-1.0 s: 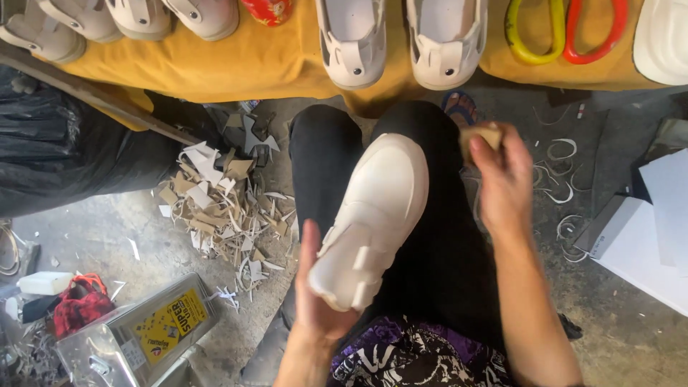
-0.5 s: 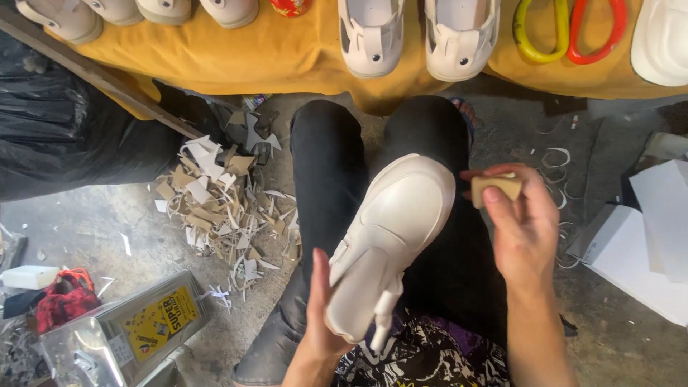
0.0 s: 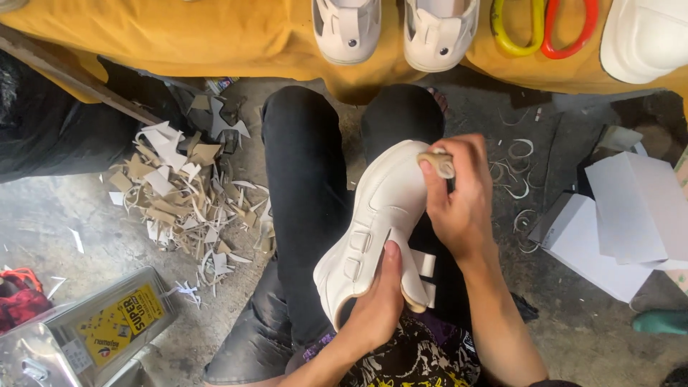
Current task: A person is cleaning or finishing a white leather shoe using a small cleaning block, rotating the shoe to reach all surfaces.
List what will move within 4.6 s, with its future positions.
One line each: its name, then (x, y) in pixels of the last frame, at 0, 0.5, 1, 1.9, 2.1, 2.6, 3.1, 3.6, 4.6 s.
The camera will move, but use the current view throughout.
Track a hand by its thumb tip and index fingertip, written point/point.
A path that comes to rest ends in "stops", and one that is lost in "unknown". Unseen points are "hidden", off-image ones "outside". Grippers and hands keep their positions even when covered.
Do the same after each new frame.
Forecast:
white leather shoe with velcro straps: (376, 231) (378, 236) (374, 237) (354, 203) (356, 205) (354, 206) (361, 202) (367, 207) (336, 212)
small tan cleaning block: (437, 164) (465, 174) (496, 160) (502, 186) (475, 196) (338, 253) hidden hidden (506, 228)
left hand: (393, 239)/(390, 237) (389, 246)/(392, 239) (374, 253)/(384, 245) (414, 259)/(439, 253) (384, 255)/(434, 253) (384, 259)/(421, 246) (368, 227)/(392, 216) (378, 229)/(403, 218) (363, 267)/(375, 218)
right hand: (430, 161)/(433, 153) (451, 172)/(455, 156) (488, 156)/(486, 149) (497, 183)/(499, 180) (466, 197)/(469, 188) (348, 242)/(332, 238) (326, 240)/(323, 238) (339, 223)/(338, 216) (494, 234)/(512, 213)

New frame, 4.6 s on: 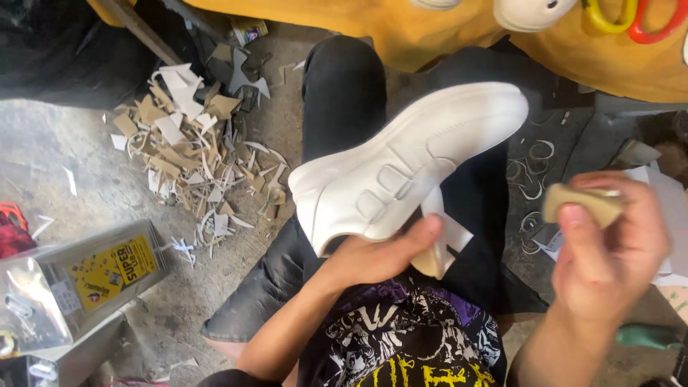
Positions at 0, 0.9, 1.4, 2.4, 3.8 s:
white leather shoe with velcro straps: (403, 167) (471, 173) (453, 177) (408, 165) (436, 180)
small tan cleaning block: (582, 205) (570, 165) (548, 207) (388, 290) (437, 231)
left hand: (433, 224)/(438, 180) (383, 184)/(456, 179) (349, 150)/(429, 152) (317, 150)/(370, 137) (312, 167)/(415, 171)
right hand: (570, 209)/(588, 192) (542, 157)/(557, 163) (539, 206)/(546, 197) (397, 278)/(388, 278) (428, 221)/(433, 213)

